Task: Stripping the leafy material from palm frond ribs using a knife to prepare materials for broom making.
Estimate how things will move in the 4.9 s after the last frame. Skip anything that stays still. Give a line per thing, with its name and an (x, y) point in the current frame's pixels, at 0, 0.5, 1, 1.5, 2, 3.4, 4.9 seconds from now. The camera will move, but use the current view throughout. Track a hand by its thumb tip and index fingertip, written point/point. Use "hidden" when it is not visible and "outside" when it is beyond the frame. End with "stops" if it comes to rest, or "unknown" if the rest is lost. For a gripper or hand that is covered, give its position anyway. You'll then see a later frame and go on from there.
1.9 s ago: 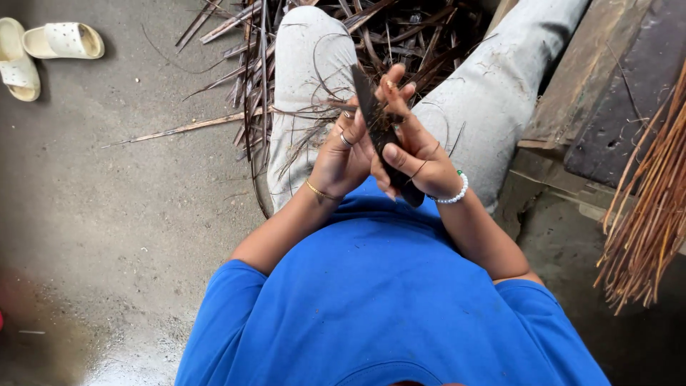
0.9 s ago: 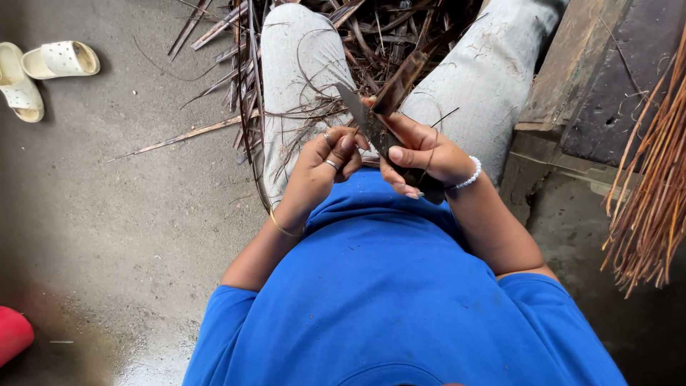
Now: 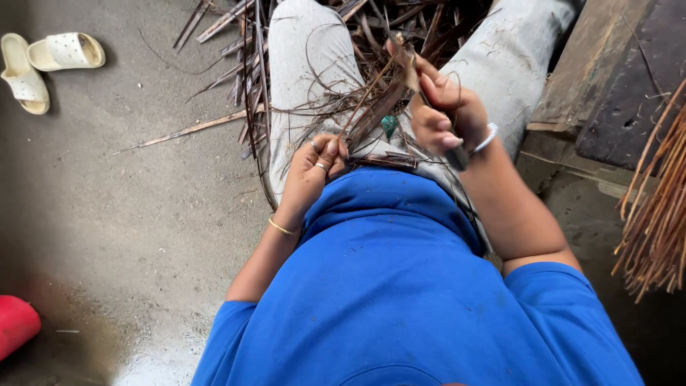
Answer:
dark-bladed knife: (431, 107) (395, 96) (465, 68) (364, 140) (463, 71) (463, 32) (449, 43)
thin palm rib with leaf remnants: (384, 77) (357, 82) (318, 86) (355, 93) (368, 79) outside hidden
left hand: (335, 143)/(344, 155) (324, 136)/(331, 153) (307, 142)/(312, 159) (333, 136)/(337, 151) (328, 143)/(329, 161) outside (322, 89)/(328, 77)
right hand: (426, 89)/(396, 46) (398, 83)/(389, 49) outside/(453, 41) (361, 136)/(337, 108) (463, 6)/(464, 34) (465, 20)/outside (452, 29)/outside

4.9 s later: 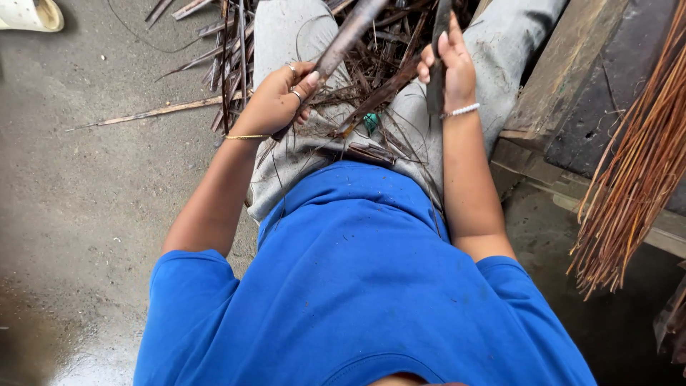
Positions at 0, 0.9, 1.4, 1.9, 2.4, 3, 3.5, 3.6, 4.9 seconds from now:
dark-bladed knife: (439, 51) (359, 131) (357, 149) (350, 163) (419, 71) (407, 59) (373, 67) (403, 62) (503, 46)
long dark palm leaflet with rib: (341, 45) (390, 45) (389, 56) (383, 67) (364, 68) (331, 41) (340, 36) (329, 36) outside
left hand: (317, 81)/(322, 70) (332, 110)/(334, 122) (333, 127)/(331, 147) (319, 157)/(305, 160) (276, 155)/(274, 169) (211, 84)/(206, 58) (314, 82)/(305, 72) (275, 96)/(273, 86) (37, 52)/(46, 48)
right hand: (443, 38)/(449, 11) (363, 133)/(343, 101) (368, 151)/(348, 118) (360, 170)/(340, 135) (416, 51)/outside (400, 31)/outside (371, 65)/(370, 21) (398, 44)/outside (526, 7)/(528, 4)

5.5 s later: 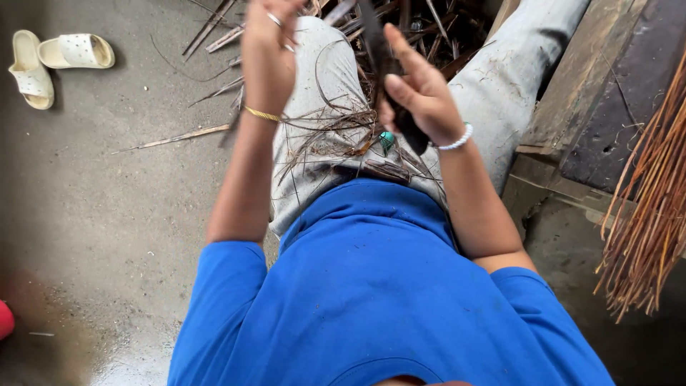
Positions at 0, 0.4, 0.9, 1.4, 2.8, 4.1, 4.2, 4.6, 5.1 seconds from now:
dark-bladed knife: (388, 75) (443, 63) (382, 137) (415, 126) (376, 173) (467, 105) (440, 114) (479, 103) (430, 112)
long dark palm leaflet with rib: (287, 21) (361, 71) (393, 86) (405, 100) (400, 102) (411, 100) (400, 104) (405, 104) (394, 110)
left hand: (272, 52)/outside (312, 130)/(313, 123) (354, 135)/(367, 145) (350, 148)/(364, 158) (346, 155)/(352, 161) (292, 191)/(308, 179) (300, 179)/(304, 176) (296, 187)/(301, 196) (297, 186)/(295, 197)
right hand: (389, 84)/(391, 28) (445, 28)/outside (385, 148)/(369, 103) (420, 133)/(412, 93) (382, 182)/(364, 143) (468, 99)/(484, 50) (441, 122)/(443, 75) (481, 97)/(492, 48) (435, 129)/(431, 75)

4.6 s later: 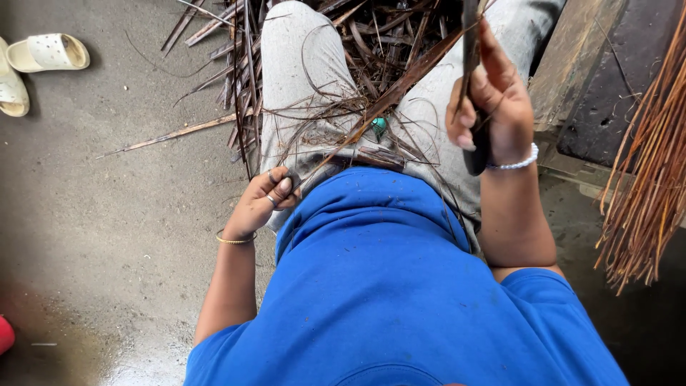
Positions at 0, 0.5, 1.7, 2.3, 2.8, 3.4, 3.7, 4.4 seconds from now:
dark-bladed knife: (473, 86) (423, 99) (371, 145) (372, 148) (385, 138) (380, 158) (433, 96) (459, 85)
left hand: (289, 184)/(296, 193) (290, 182)/(289, 194) (334, 166)/(328, 147) (331, 157)/(340, 171) (333, 160)/(342, 169) (328, 175)/(328, 197) (321, 178)/(320, 200) (295, 191)/(296, 208)
right hand: (475, 80)/(484, 28) (429, 116)/(422, 59) (376, 153)/(360, 108) (374, 155)/(358, 109) (390, 144)/(376, 103) (387, 169)/(361, 122) (434, 107)/(428, 54) (458, 74)/(459, 29)

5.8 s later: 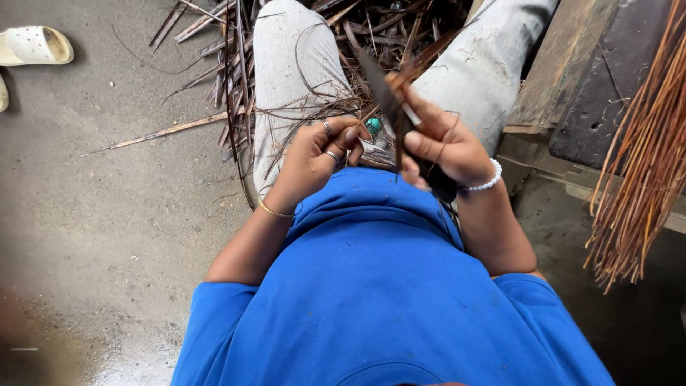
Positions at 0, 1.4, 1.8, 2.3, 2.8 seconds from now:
dark-bladed knife: (399, 118) (395, 123) (452, 93) (545, 88) (360, 124)
long dark palm leaflet with rib: (413, 71) (417, 70) (417, 73) (369, 99) (281, 110)
left hand: (356, 131)/(370, 134) (362, 128)/(370, 123) (327, 160)/(328, 180) (149, 141)/(177, 131) (178, 138)/(159, 154)
right hand: (408, 139)/(402, 81) (398, 136)/(396, 87) (452, 99)/(462, 49) (581, 47)/(598, 5) (361, 128)/(332, 74)

